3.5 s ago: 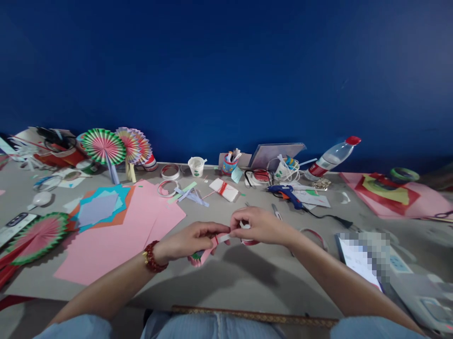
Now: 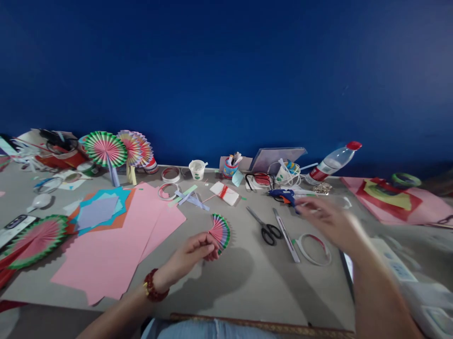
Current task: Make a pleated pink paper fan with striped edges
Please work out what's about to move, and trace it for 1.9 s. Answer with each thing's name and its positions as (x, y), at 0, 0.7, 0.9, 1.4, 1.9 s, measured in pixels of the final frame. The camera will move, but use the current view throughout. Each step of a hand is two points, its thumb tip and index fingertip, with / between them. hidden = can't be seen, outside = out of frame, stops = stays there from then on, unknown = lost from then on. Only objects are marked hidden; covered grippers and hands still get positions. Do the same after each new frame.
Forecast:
thin white tape roll with red core: (314, 249) (311, 245) (288, 229) (247, 234) (247, 240)
left hand: (214, 245)/(217, 251) (214, 239)/(215, 245) (225, 242)/(227, 243) (235, 248)/(234, 248) (222, 247)/(219, 253)
right hand: (295, 214)/(297, 216) (309, 249)/(312, 253) (291, 250)/(289, 248) (250, 257)/(247, 258) (250, 253)/(246, 248)

